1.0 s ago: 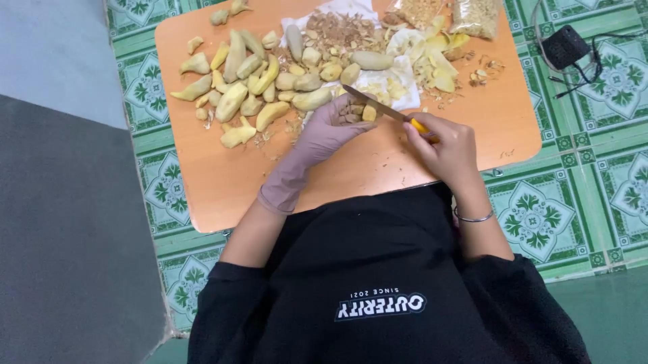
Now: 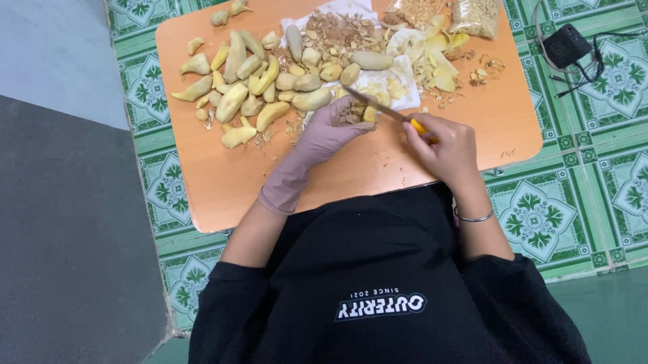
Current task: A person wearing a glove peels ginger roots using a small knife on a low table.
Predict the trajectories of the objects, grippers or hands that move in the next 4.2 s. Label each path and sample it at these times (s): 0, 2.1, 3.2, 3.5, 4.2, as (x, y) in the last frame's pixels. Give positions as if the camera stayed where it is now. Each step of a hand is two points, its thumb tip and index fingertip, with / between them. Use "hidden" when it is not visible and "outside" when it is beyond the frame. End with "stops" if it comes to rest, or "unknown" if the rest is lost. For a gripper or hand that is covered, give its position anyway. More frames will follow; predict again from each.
small knife with yellow handle: (393, 113) (399, 111) (395, 110) (397, 109) (402, 103)
short peeled ginger chunk: (370, 114) (192, 57) hidden hidden hidden
thin elongated ginger piece: (202, 100) (202, 100) (202, 100) (200, 102) (270, 143)
left hand: (372, 130)/(371, 103) (204, 53)/(192, 12) (197, 116)/(190, 105) (203, 106)/(196, 95) (265, 130)/(275, 113)
right hand: (409, 125)/(408, 121) (413, 124)/(415, 113) stops

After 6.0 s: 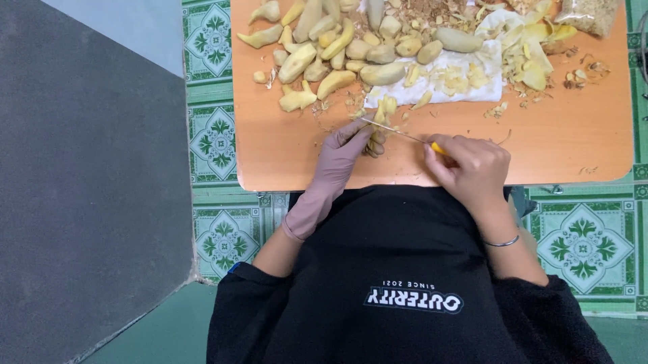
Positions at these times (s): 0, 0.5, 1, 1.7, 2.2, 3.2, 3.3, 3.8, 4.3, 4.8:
small knife with yellow handle: (410, 138) (411, 137) (411, 137) (412, 132) (413, 136) (414, 128) (424, 122) (431, 122) (424, 149) (409, 143)
thin elongated ginger piece: (379, 119) (378, 118) (377, 118) (377, 120) (371, 127) (377, 127) (376, 126) (378, 127) (367, 129) (373, 127)
left hand: (369, 129)/(376, 119) (369, 129)/(373, 116) (368, 128)/(373, 113) (373, 131)/(372, 115) (367, 137)/(363, 116) (373, 141)/(367, 125) (372, 140)/(368, 125) (373, 134)/(369, 118) (359, 129)/(365, 109) (365, 138)/(369, 115)
right hand: (431, 143)/(434, 139) (429, 143)/(432, 138) (430, 144)/(432, 138) (430, 144)/(432, 139) (430, 143)/(434, 138) (435, 139)/(437, 132) (437, 139)/(439, 133) (445, 134)/(446, 128) (429, 150)/(433, 145) (430, 147)/(434, 146)

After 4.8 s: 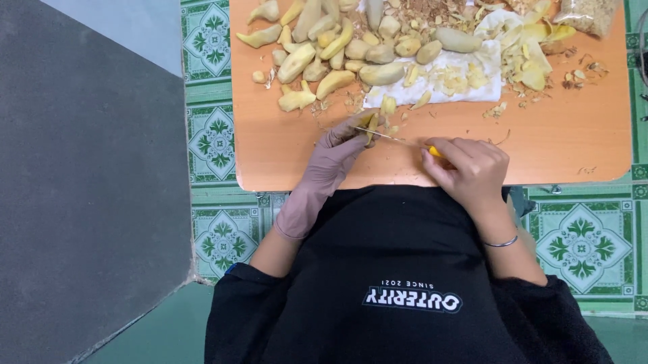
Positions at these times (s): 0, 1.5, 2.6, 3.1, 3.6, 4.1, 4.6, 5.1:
small knife with yellow handle: (407, 143) (415, 139) (412, 137) (413, 143) (430, 120) (418, 128) (414, 141) (410, 142)
left hand: (364, 138)/(367, 115) (371, 141)/(371, 117) (380, 144)/(370, 115) (378, 145)/(369, 117) (379, 142)/(368, 111) (380, 143)/(373, 115) (382, 141)/(370, 115) (376, 140)/(365, 115)
right hand: (429, 146)/(432, 145) (432, 143)/(435, 139) (428, 142)/(437, 141) (427, 150)/(438, 148) (441, 138)/(447, 135) (438, 140)/(443, 140) (431, 143)/(436, 143) (429, 145)/(435, 144)

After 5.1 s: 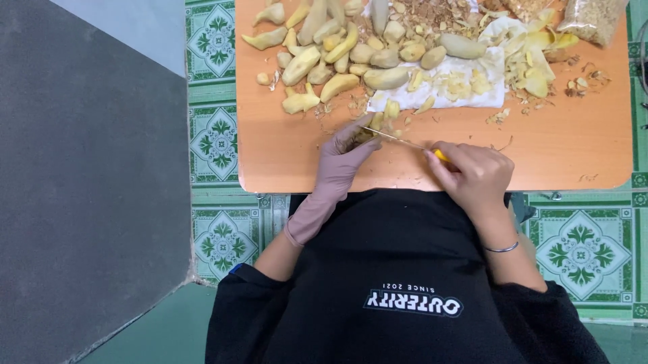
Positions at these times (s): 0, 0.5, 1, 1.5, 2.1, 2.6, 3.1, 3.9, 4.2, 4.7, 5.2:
small knife with yellow handle: (413, 146) (418, 147) (414, 147) (418, 143) (421, 145) (434, 130) (436, 126) (439, 135) stops
thin elongated ginger piece: (376, 124) (375, 123) (371, 121) (375, 123) (378, 121) (369, 129) (370, 132) (429, 237) (436, 244) (439, 243) (437, 233)
left hand: (379, 143)/(368, 119) (382, 143)/(371, 111) (373, 136)/(365, 109) (374, 143)/(369, 117) (374, 140)/(370, 115) (366, 132)/(365, 114) (366, 132)/(367, 114) (415, 244)/(422, 222) (410, 253)/(422, 232) (414, 253)/(425, 231) (417, 241)/(430, 223)
right hand: (432, 149)/(438, 148) (432, 149)/(440, 149) (432, 153)/(438, 150) (437, 149)/(442, 147) (436, 148)/(440, 144) (447, 138)/(449, 138) (444, 136)/(451, 135) (429, 248)/(437, 228) (431, 251)/(441, 230) (431, 247)/(442, 226) (442, 232)/(441, 221)

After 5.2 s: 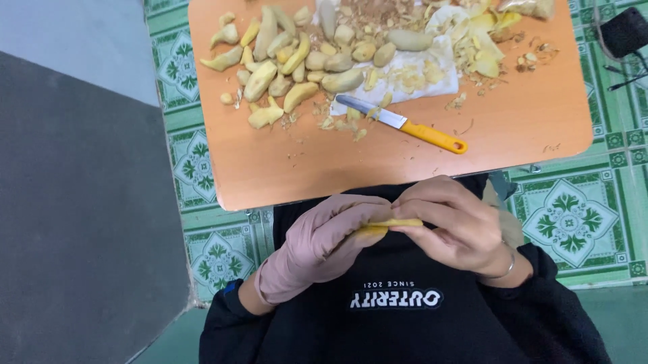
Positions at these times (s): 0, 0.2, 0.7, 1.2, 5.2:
thin elongated ginger piece: (395, 223) (406, 228) (445, 189) outside hidden
left hand: (376, 235)/(386, 215) (383, 238)/(389, 213) (368, 222)/(377, 182) (322, 196)/(325, 157) (333, 163)/(333, 135)
right hand: (401, 221)/(398, 211) (405, 230)/(408, 212) (455, 196)/(464, 186) outside unknown

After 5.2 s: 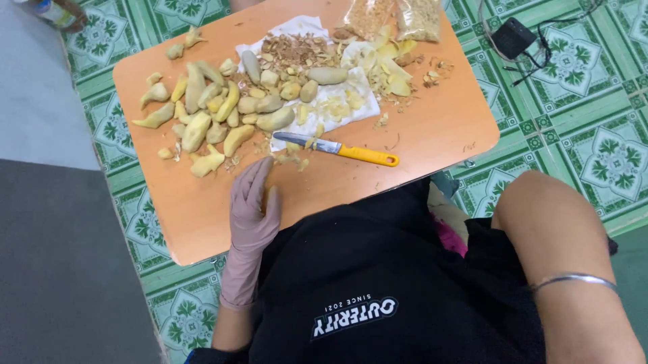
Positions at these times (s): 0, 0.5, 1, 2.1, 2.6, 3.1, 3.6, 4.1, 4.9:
small knife with yellow handle: (337, 149) (337, 149) (337, 149) (337, 149) (346, 148) (357, 125) (357, 111) (354, 112) (425, 100)
small tapered ginger piece: (181, 111) (181, 111) (181, 111) hidden (176, 100) (248, 150) (306, 173) (312, 183) (295, 173)
left hand: (274, 186)/(269, 160) (263, 183)/(257, 155) (204, 141)/(181, 102) (177, 113)/(176, 89) (175, 114)/(167, 89) (263, 163)/(256, 130) (313, 181)/(313, 163) (322, 187)/(317, 175) (297, 175)/(303, 165)

